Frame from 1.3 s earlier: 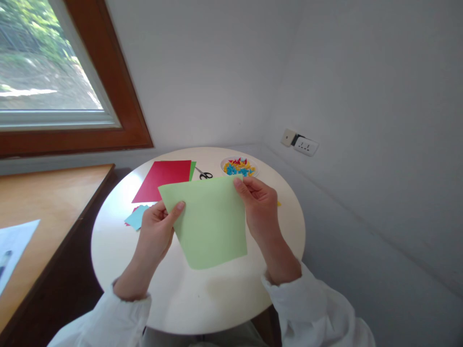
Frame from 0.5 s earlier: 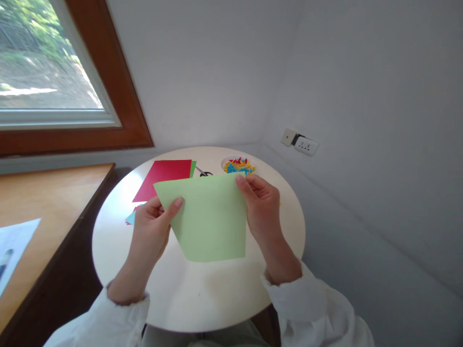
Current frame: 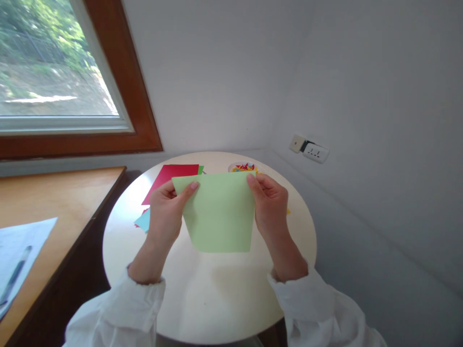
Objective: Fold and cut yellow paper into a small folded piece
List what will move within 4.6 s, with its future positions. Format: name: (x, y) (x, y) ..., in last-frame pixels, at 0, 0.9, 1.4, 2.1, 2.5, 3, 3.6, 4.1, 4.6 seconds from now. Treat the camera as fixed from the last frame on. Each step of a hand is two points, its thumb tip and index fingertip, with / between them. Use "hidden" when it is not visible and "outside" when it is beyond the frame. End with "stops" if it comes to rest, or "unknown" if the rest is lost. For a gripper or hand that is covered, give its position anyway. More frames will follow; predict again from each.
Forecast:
light green paper sheet: (219, 212) (210, 178) (208, 184) (213, 176) (213, 175) (214, 177) (207, 178) (210, 186) (212, 180)
left hand: (198, 184)/(195, 183) (182, 146)/(179, 150) (176, 144)/(175, 152) (177, 143)/(176, 152) (178, 144)/(176, 151) (178, 145)/(178, 155) (182, 149)/(182, 159) (173, 145)/(178, 159) (191, 156)/(191, 157)
right hand: (248, 175)/(245, 187) (237, 146)/(236, 155) (236, 145)/(235, 157) (238, 143)/(238, 159) (238, 143)/(238, 159) (238, 144)/(236, 158) (234, 147)/(233, 156) (236, 147)/(235, 156) (239, 145)/(235, 158)

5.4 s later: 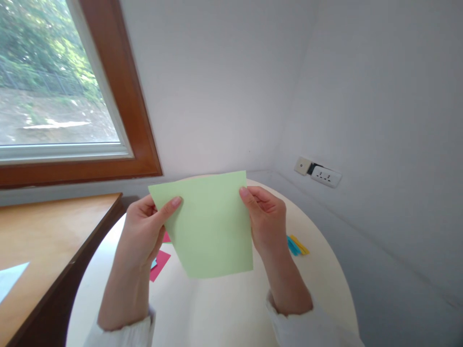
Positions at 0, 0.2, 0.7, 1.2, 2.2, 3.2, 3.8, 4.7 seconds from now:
light green paper sheet: (209, 225) (210, 226) (210, 226) (208, 243) (190, 223) (193, 215) stops
left hand: (182, 199)/(182, 196) (183, 199)/(182, 196) (181, 196)/(175, 186) (195, 207)/(196, 207) (138, 189)/(135, 188) (127, 187)/(127, 188) stops
right hand: (239, 189)/(232, 194) (239, 190)/(232, 193) (239, 190)/(233, 197) (207, 217)/(206, 225) (226, 210)/(226, 218) (248, 192)/(249, 200) (248, 189)/(253, 201) (251, 188)/(260, 205)

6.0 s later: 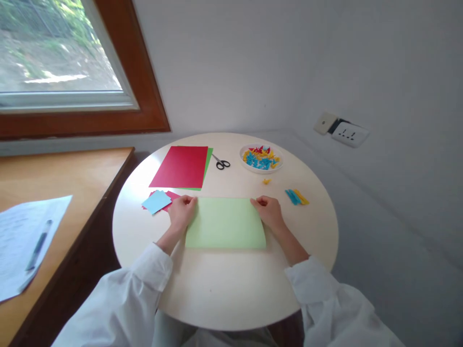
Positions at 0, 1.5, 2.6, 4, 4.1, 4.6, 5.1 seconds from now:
left hand: (194, 198)/(195, 203) (196, 205)/(202, 204) (225, 216)/(222, 203) (224, 255)/(222, 207) (223, 257)/(222, 207) (218, 262)/(222, 209) (212, 265)/(220, 210)
right hand: (251, 200)/(255, 206) (250, 202)/(250, 206) (242, 214)/(247, 212) (241, 250)/(245, 214) (241, 252)/(245, 215) (243, 255)/(242, 214) (242, 257)/(241, 215)

